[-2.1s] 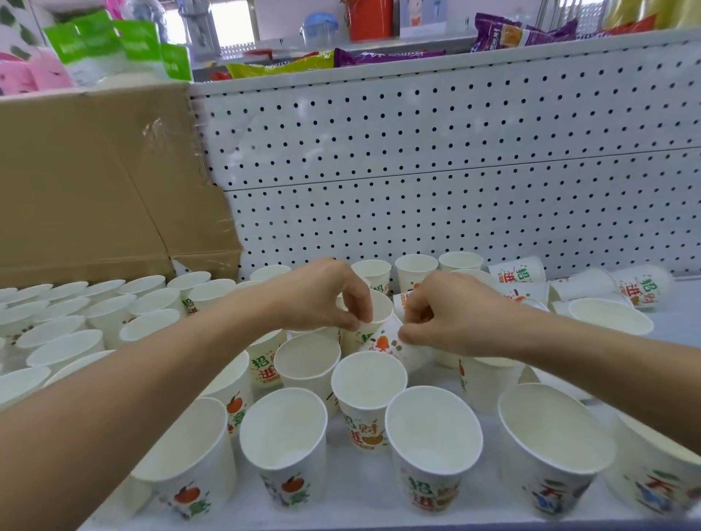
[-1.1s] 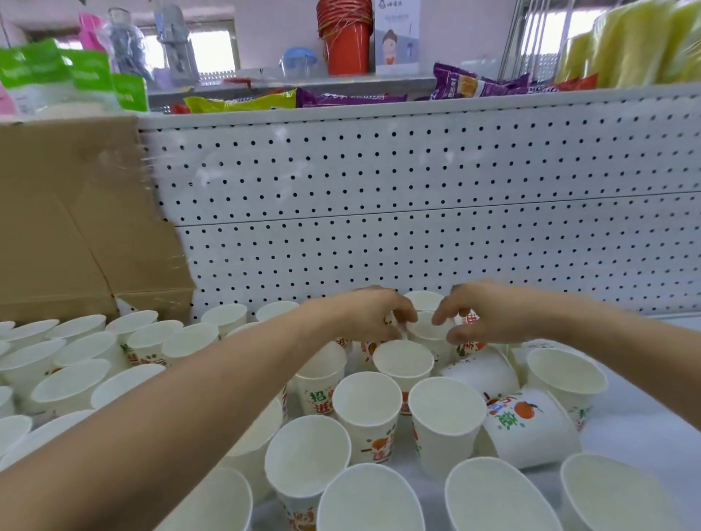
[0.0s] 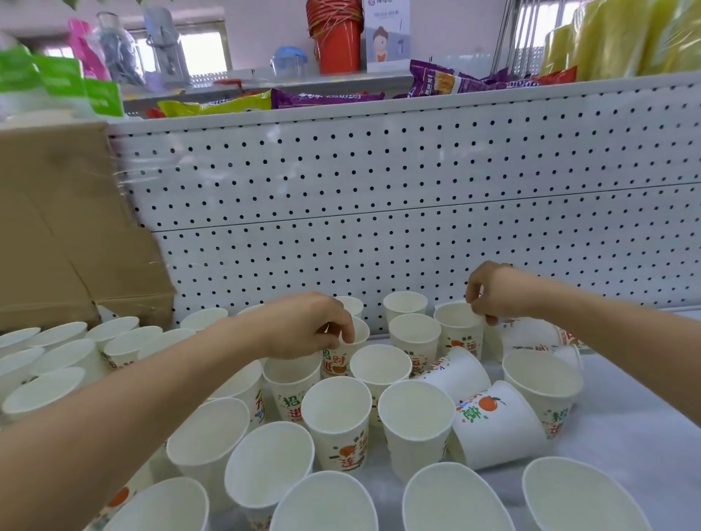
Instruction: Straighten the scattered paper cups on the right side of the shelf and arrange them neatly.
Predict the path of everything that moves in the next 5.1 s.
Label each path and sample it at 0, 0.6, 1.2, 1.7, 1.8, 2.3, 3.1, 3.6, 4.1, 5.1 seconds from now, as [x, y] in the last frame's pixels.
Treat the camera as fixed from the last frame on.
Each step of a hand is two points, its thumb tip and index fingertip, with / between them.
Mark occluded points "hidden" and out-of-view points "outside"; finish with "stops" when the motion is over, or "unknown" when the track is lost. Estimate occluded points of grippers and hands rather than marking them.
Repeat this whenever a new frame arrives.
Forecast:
paper cup with orange lettering: [345, 346] [330, 356] [330, 356] [330, 356] [330, 356] hidden hidden hidden hidden hidden
paper cup with orange lettering: [414, 339] [414, 339] [410, 349] [401, 346] [401, 346] hidden hidden hidden hidden hidden
paper cup with green and red lettering: [581, 331] [581, 331] [581, 331] [581, 331] [581, 331] [581, 331] [564, 308] [572, 299] stops
paper cup with green and red lettering: [526, 334] [526, 334] [526, 334] [526, 334] [526, 334] [526, 334] [522, 323] [507, 318] stops
paper cup with orange lettering: hidden [555, 361] [555, 361] [555, 361] [555, 361] [555, 361] [555, 361] [565, 373] [564, 348] [575, 342]
paper cup with orange lettering: [455, 376] [455, 376] [455, 376] [455, 376] [455, 376] [455, 376] [455, 376] [455, 376] [454, 370] [479, 368]
left hand: [339, 338]/[351, 338] [412, 320]/[418, 307] [444, 311]/[441, 315] [385, 304]/[403, 310] [386, 303]/[404, 306] [534, 299]/[550, 287] [516, 305]/[519, 307] [500, 331]/[512, 329] [461, 368]/[487, 369] [461, 341]/[461, 339]
right hand: [480, 303]/[475, 304] [514, 284]/[520, 285] [479, 295]/[496, 290] [476, 297]/[477, 303] [474, 295]/[475, 303] [572, 303]/[601, 309] [564, 296]/[554, 291] [573, 336]/[597, 383] [584, 328]/[580, 333] [555, 364]/[563, 369]

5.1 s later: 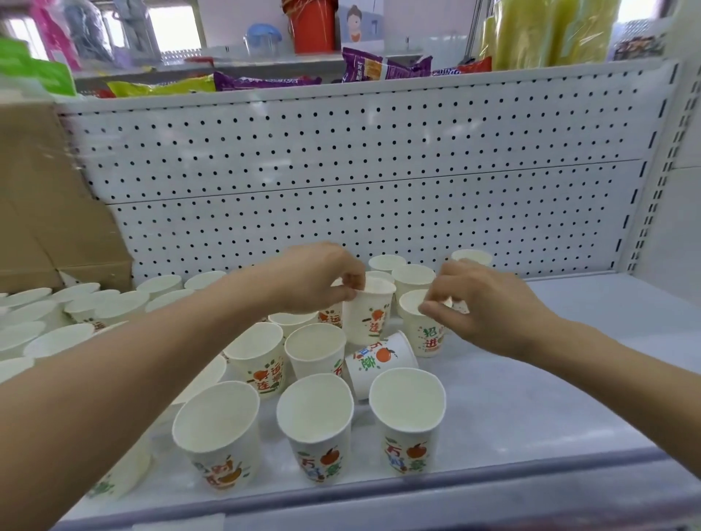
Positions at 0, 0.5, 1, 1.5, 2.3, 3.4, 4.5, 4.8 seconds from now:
paper cup with green and red lettering: [471, 261] [471, 261] [471, 261] [471, 261] [471, 261] [482, 276] [493, 255] [493, 255]
paper cup with green and red lettering: [425, 322] [440, 317] stops
paper cup with orange lettering: [368, 310] [365, 297] [487, 351] [538, 295] [537, 275] [521, 256] stops
paper cup with persimmon print: [381, 362] [423, 337] [549, 337] [551, 281] [548, 263] [543, 262] [542, 255] [542, 255]
left hand: [357, 290]/[359, 289] [349, 284]/[351, 282] [481, 331]/[473, 329] [530, 283]/[525, 283] [533, 270]/[527, 267] [502, 253]/[462, 244] [504, 274]/[467, 255] [465, 310]/[429, 279]
right hand: [418, 303]/[431, 309] [427, 329]/[434, 338] [578, 320]/[568, 325] [583, 260]/[564, 263] [557, 261]/[559, 262] [552, 255]/[544, 246] [497, 277]/[479, 242] [453, 291]/[443, 255]

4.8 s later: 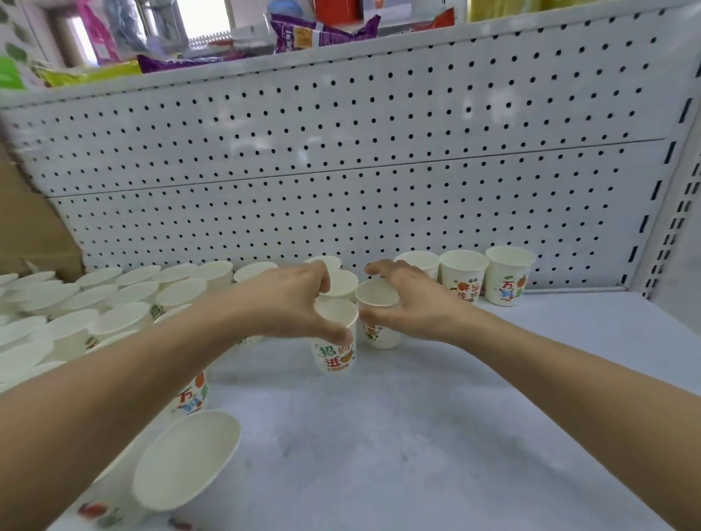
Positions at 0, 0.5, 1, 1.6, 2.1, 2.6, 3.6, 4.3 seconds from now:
paper cup with orange lettering: [380, 313] [537, 313] [526, 303] [541, 315] [535, 305] [547, 309] [535, 304] [544, 288]
paper cup with green and red lettering: [334, 337] [445, 329] [469, 316] [475, 313] [477, 313] [482, 312] [485, 307] [460, 317]
left hand: [355, 336]/[329, 293] [489, 310]/[447, 284] [504, 306]/[470, 273] [503, 307]/[471, 270] [503, 304]/[473, 271] [512, 307]/[464, 271] [488, 320]/[459, 272] [295, 273]/[299, 266]
right hand: [356, 310]/[365, 262] [539, 323]/[498, 286] [533, 298]/[529, 283] [580, 300]/[557, 298] [559, 300]/[558, 307] [541, 304]/[543, 292] [563, 309]/[549, 297] [346, 283]/[340, 272]

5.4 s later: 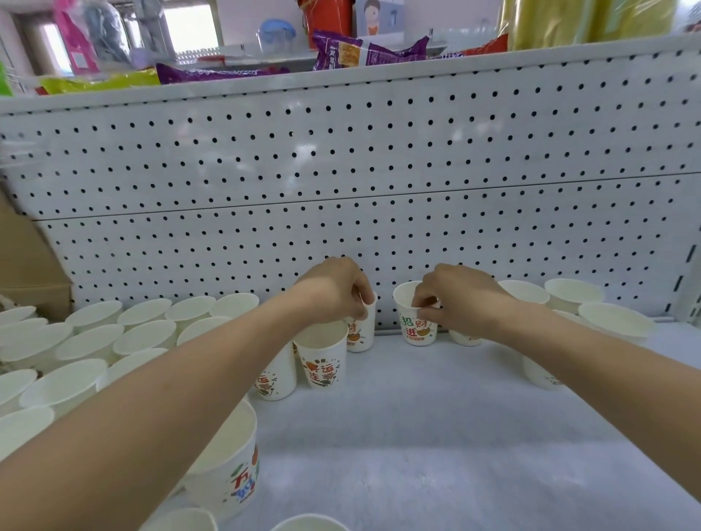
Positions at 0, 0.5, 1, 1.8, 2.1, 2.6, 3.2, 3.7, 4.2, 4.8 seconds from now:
paper cup with orange lettering: [274, 372] [274, 372] [270, 365] [433, 369] [432, 362] [434, 352] [433, 346] stops
paper cup with orange lettering: [321, 354] [321, 354] [319, 351] [482, 355] [486, 354] [491, 348] stops
paper cup with green and red lettering: [359, 324] [369, 325] [294, 321] stops
paper cup with green and red lettering: [416, 313] [413, 314] [368, 315] stops
paper cup with persimmon print: [310, 523] [310, 523] [310, 523] [310, 523] [310, 523] [310, 523] [310, 523] outside outside outside
paper cup with persimmon print: outside outside outside outside outside outside outside outside [620, 437] [606, 409]
left hand: [364, 312]/[370, 299] [385, 312]/[389, 297] [278, 357]/[267, 340] [458, 357]/[443, 350] [432, 362]/[432, 354] [435, 348]/[437, 321] [287, 425]/[305, 397] outside/[257, 515] outside/[620, 373] [685, 460]/[582, 347]
right hand: [416, 305]/[411, 303] [416, 307]/[412, 304] [326, 349]/[320, 326] [498, 346]/[492, 342] [501, 351]/[503, 350] [503, 352]/[495, 332] outside/[288, 464] outside/[294, 520] outside/[696, 367] outside/[695, 344]

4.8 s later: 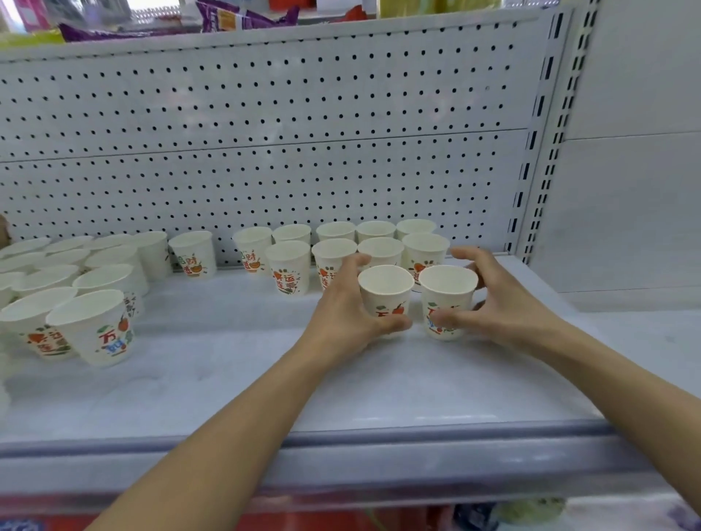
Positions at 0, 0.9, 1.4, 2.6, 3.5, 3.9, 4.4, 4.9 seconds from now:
paper cup with persimmon print: [447, 300] [424, 289] stops
paper cup with green and red lettering: outside outside outside [203, 320] [254, 306] [275, 297] stops
paper cup with persimmon print: [93, 326] [93, 326] [92, 326] [250, 327] [310, 302] [316, 297] [314, 289] [314, 289]
left hand: [414, 322]/[373, 254] [309, 294]/[294, 256] outside [218, 338]/[213, 275] [257, 308]/[265, 264] [278, 299]/[281, 254] [203, 290]/[199, 259] outside
right hand: [432, 316]/[449, 251] [399, 249]/[416, 200] [48, 349]/[114, 266] [233, 349]/[245, 267] [291, 294]/[300, 253] [294, 282]/[322, 246] [206, 251]/[223, 235] [30, 315]/[30, 315]

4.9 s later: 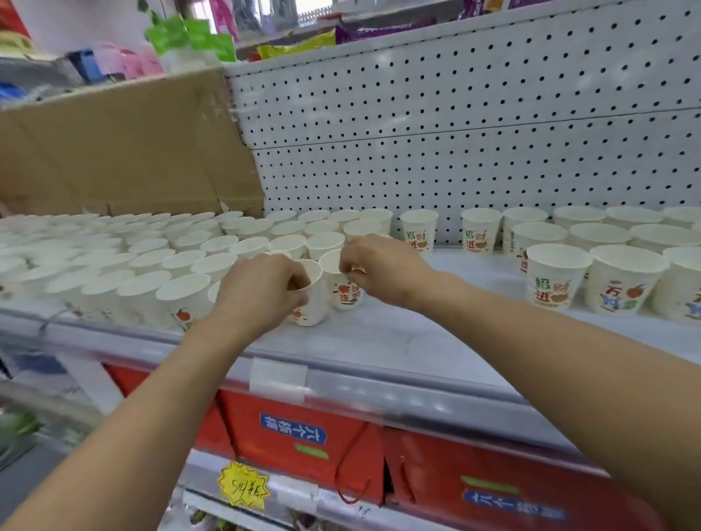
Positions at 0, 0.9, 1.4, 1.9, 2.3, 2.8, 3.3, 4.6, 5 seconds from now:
paper cup with orange lettering: [342, 278] outside outside outside outside outside hidden hidden hidden
paper cup with green and red lettering: [418, 230] [418, 230] [418, 230] [418, 230] [418, 230] [418, 230] [417, 230] [436, 231] [437, 231]
paper cup with green and red lettering: [306, 292] [673, 328] outside outside outside outside hidden hidden hidden
paper cup with orange lettering: [376, 221] [376, 221] [376, 221] [376, 221] [376, 221] [376, 221] [380, 221] [405, 237] [406, 234]
left hand: [304, 293]/[308, 291] [686, 321]/[685, 319] outside outside outside [390, 244]/[393, 237] [366, 206]/[369, 210] [411, 218]/[409, 215] [392, 223]/[400, 216]
right hand: [351, 268]/[344, 268] outside outside outside outside [452, 260]/[444, 254] [424, 214]/[422, 210] [430, 217]/[435, 215] [435, 214]/[438, 219]

